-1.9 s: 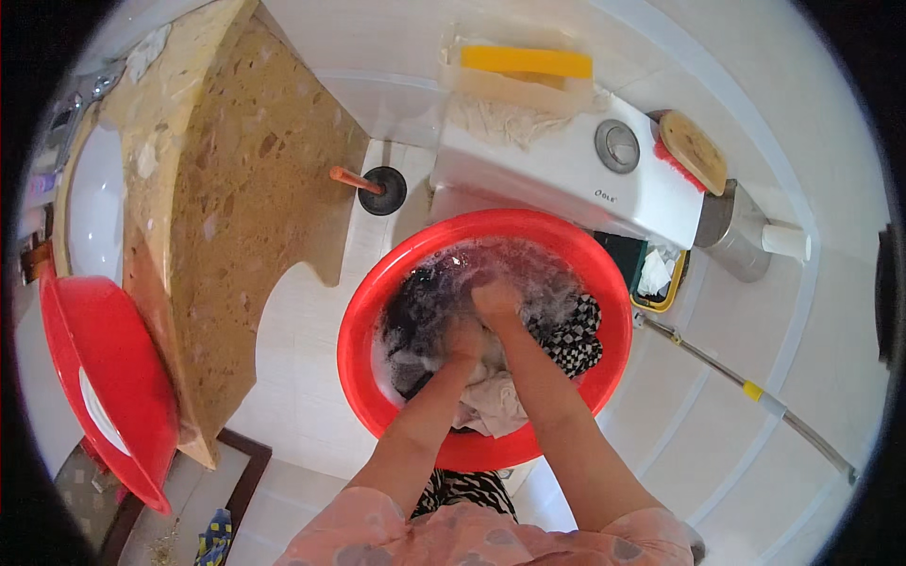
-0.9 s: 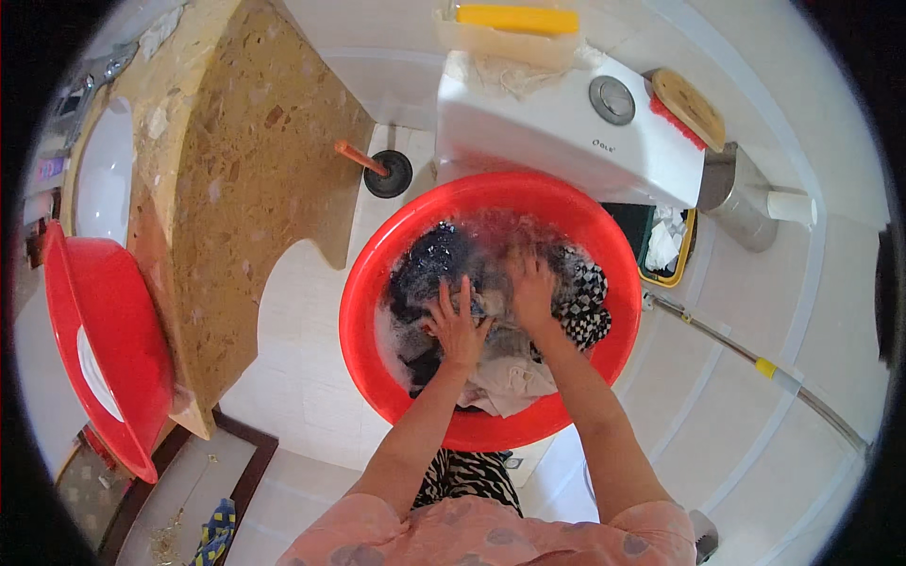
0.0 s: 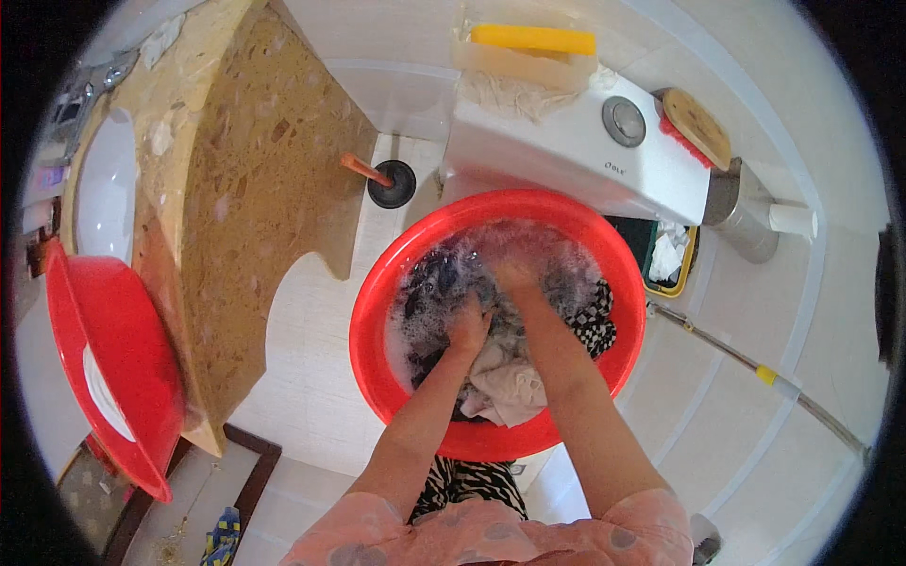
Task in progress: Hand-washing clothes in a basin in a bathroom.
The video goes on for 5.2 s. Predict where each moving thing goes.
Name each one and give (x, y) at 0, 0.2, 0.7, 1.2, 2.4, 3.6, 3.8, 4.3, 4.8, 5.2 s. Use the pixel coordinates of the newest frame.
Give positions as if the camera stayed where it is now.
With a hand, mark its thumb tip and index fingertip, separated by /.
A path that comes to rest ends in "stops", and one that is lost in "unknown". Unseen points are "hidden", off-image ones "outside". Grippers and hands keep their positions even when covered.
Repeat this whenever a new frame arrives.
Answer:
blue floral cream garment: (498, 314) (475, 303) (485, 313) (477, 336) (512, 326) (487, 309) (492, 304) (457, 313) (485, 292) (505, 311)
left hand: (486, 313)/(467, 299) (467, 330)/(440, 312) (483, 349)/(465, 325) (466, 332)/(461, 317) (438, 361)/(427, 340) (490, 365)/(480, 338) (476, 341)/(460, 303) (435, 316)/(426, 309) (460, 339)/(440, 314) (508, 354)/(497, 322)
right hand: (482, 259)/(495, 256) (495, 250)/(502, 237) (502, 308)/(506, 276) (458, 361)/(469, 339) (591, 332)/(595, 301) (489, 280)/(495, 251) (496, 336)/(505, 321) (434, 285)/(447, 288) (538, 264)/(545, 241) (504, 278)/(513, 251)

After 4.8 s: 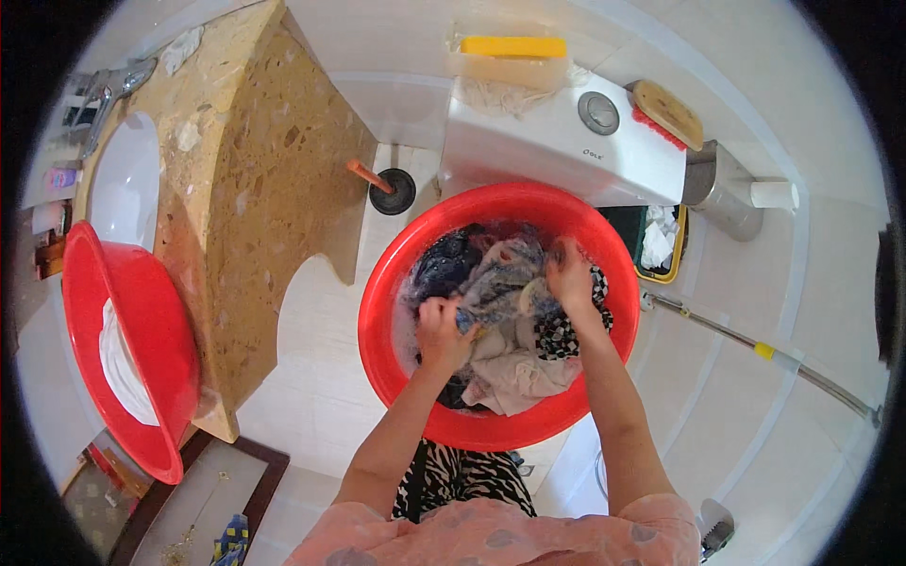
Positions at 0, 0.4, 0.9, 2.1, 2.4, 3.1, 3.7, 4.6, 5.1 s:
blue floral cream garment: (503, 283) (521, 304) (505, 308) (517, 299) (518, 313) (488, 320) (504, 300) (500, 292) (510, 297)
left hand: (479, 326)/(462, 302) (523, 344)/(514, 313) (498, 332)/(489, 315) (517, 347)/(515, 318) (506, 336)/(494, 300) (484, 327)/(475, 311) (429, 320)/(415, 306) (485, 274)/(468, 260) (504, 352)/(487, 338)
right hand: (552, 259)/(558, 238) (520, 274)/(529, 249) (485, 326)/(493, 325) (523, 296)/(532, 267) (511, 344)/(522, 330) (481, 308)/(490, 300) (574, 244)/(575, 245) (501, 270)/(515, 249) (537, 282)/(550, 262)

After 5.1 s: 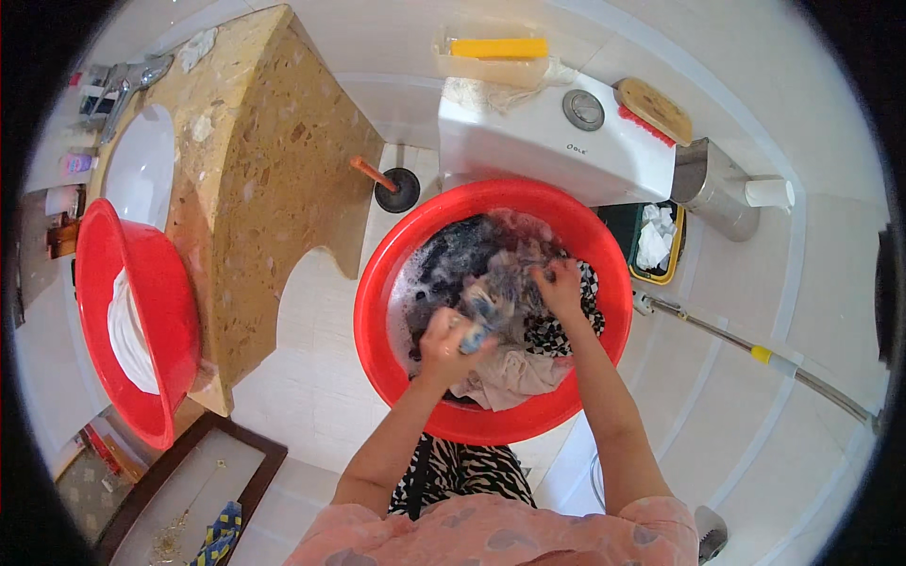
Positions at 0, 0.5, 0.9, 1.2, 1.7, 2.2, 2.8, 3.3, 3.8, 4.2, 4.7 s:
blue floral cream garment: (503, 290) (505, 301) (511, 302) (507, 310) (494, 296) (490, 299) (489, 306) (487, 298) (497, 300) (499, 309) (506, 308)
left hand: (492, 342)/(476, 328) (494, 327)/(492, 292) (493, 328)/(490, 312) (503, 309)/(491, 292) (475, 341)/(486, 302) (470, 318)/(469, 284) (484, 308)/(477, 290) (430, 331)/(417, 306) (495, 336)/(483, 294) (487, 332)/(479, 304) (496, 312)/(483, 287)
right hand: (531, 278)/(545, 259) (503, 335)/(510, 318) (484, 302)/(490, 311) (502, 259)/(507, 261) (521, 282)/(531, 252) (493, 323)/(501, 312) (487, 282)/(491, 273) (548, 265)/(550, 250) (506, 319)/(514, 289) (459, 319)/(462, 324) (522, 242)/(528, 248)

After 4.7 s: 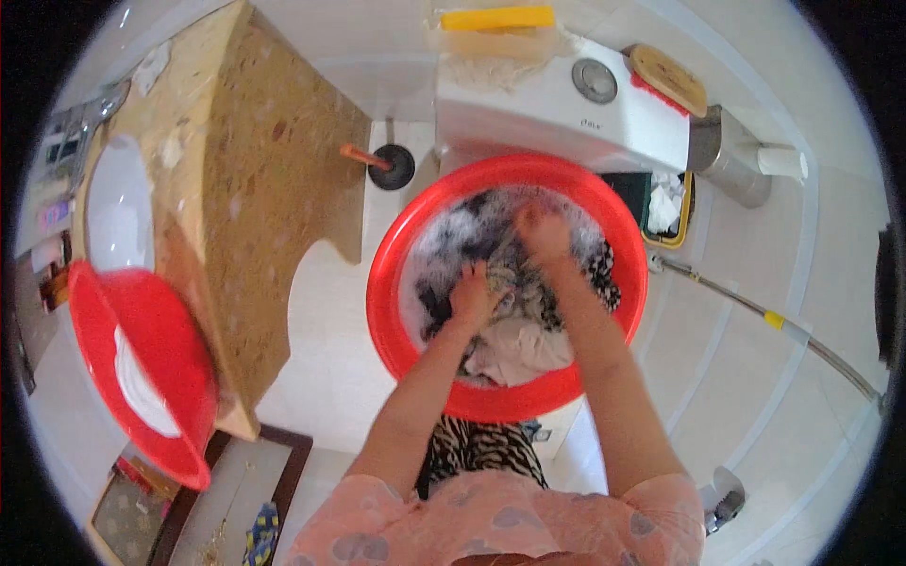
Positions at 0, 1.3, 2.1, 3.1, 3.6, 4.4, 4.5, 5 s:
blue floral cream garment: (512, 283) (493, 273) (494, 255) (528, 274) (514, 240) (497, 250) (488, 243) (497, 300)
left hand: (502, 287)/(486, 263) (476, 280)/(469, 264) (442, 304)/(431, 304) (446, 317)/(440, 281) (510, 260)/(501, 232) (417, 277)/(428, 270) (394, 287)/(406, 276) (366, 337)/(387, 323)
right hand: (522, 213)/(529, 218) (479, 277)/(489, 270) (523, 281)/(523, 264) (626, 286)/(631, 256) (527, 251)/(534, 215) (494, 340)/(490, 317) (508, 330)/(505, 305) (591, 286)/(594, 265)

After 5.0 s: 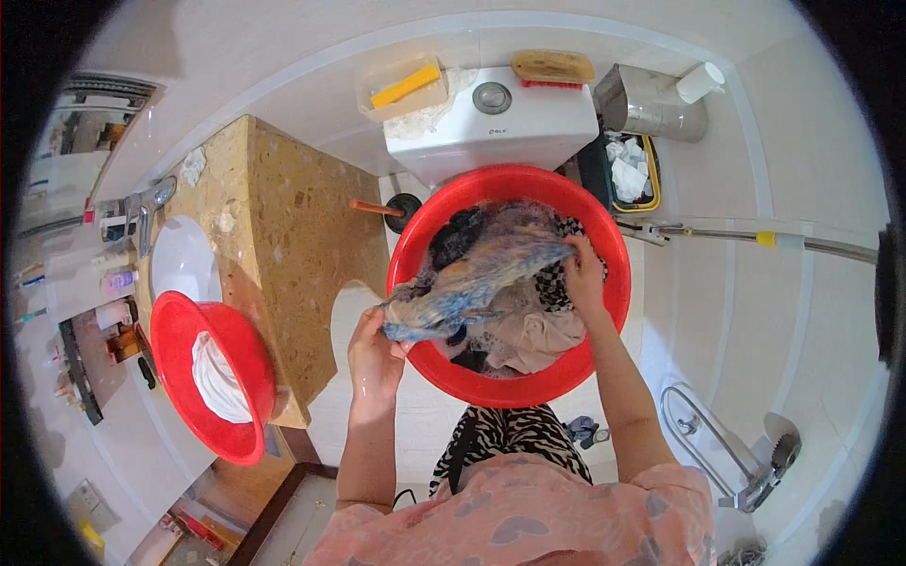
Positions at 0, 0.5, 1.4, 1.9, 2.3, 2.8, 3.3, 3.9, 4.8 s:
blue floral cream garment: (478, 279) (498, 258) (519, 269) (536, 281) (541, 273) (500, 242) (515, 241) (503, 250) outside
left hand: (379, 310)/(394, 301) (514, 292)/(519, 287) (515, 330)/(514, 314) (502, 311)/(492, 305) (485, 295)/(459, 281) (510, 270)/(482, 251) (520, 252)/(503, 230) (485, 285)/(455, 273) (291, 538)/(145, 512)
right hand: (570, 259)/(566, 241) (552, 292)/(550, 288) (568, 318)/(566, 320) (638, 280)/(631, 280) (638, 292)/(632, 289) (528, 257)/(525, 231) (527, 235)/(532, 212) (556, 250)/(556, 238) unknown

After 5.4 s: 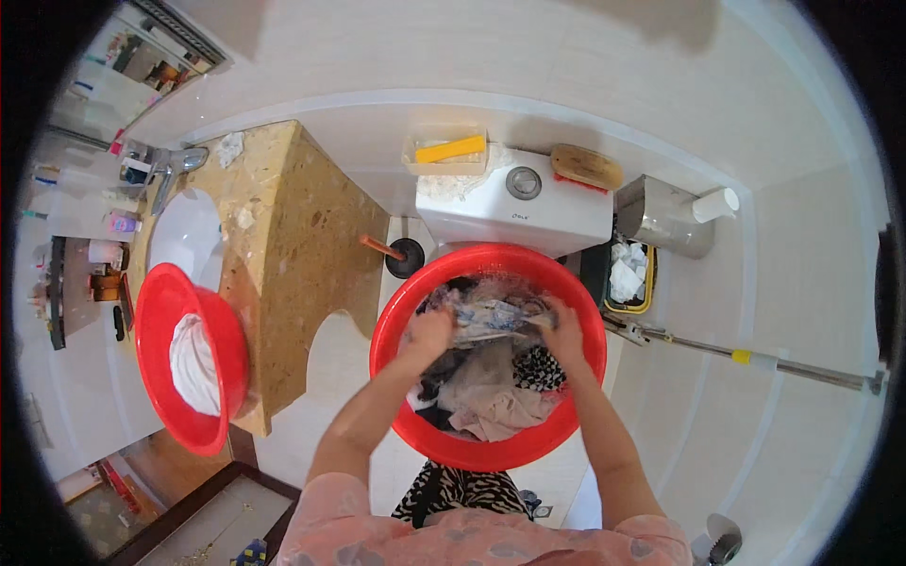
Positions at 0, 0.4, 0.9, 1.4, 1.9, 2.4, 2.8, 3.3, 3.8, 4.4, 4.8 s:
blue floral cream garment: (491, 314) (489, 319) (505, 310) (503, 336) (500, 353) (525, 350) (504, 389) (533, 373) (529, 369) (527, 379) (498, 376)
left hand: (452, 320)/(445, 320) (476, 335)/(472, 327) (493, 336)/(484, 324) (522, 383)/(525, 360) (486, 417)/(482, 373) (472, 335)/(482, 346) (481, 344)/(503, 344) (498, 371)/(526, 365) (506, 393)/(506, 359) (502, 401)/(514, 383) (453, 347)/(466, 338)
right hand: (543, 323)/(549, 296) (509, 314)/(518, 297) (535, 312)/(548, 293) (551, 367)/(562, 332) (533, 337)/(540, 312) (535, 400)/(548, 370) (514, 458)/(516, 431) (589, 330)/(562, 314) (569, 315)/(547, 312) (547, 373)/(530, 338) (515, 389)/(527, 375)

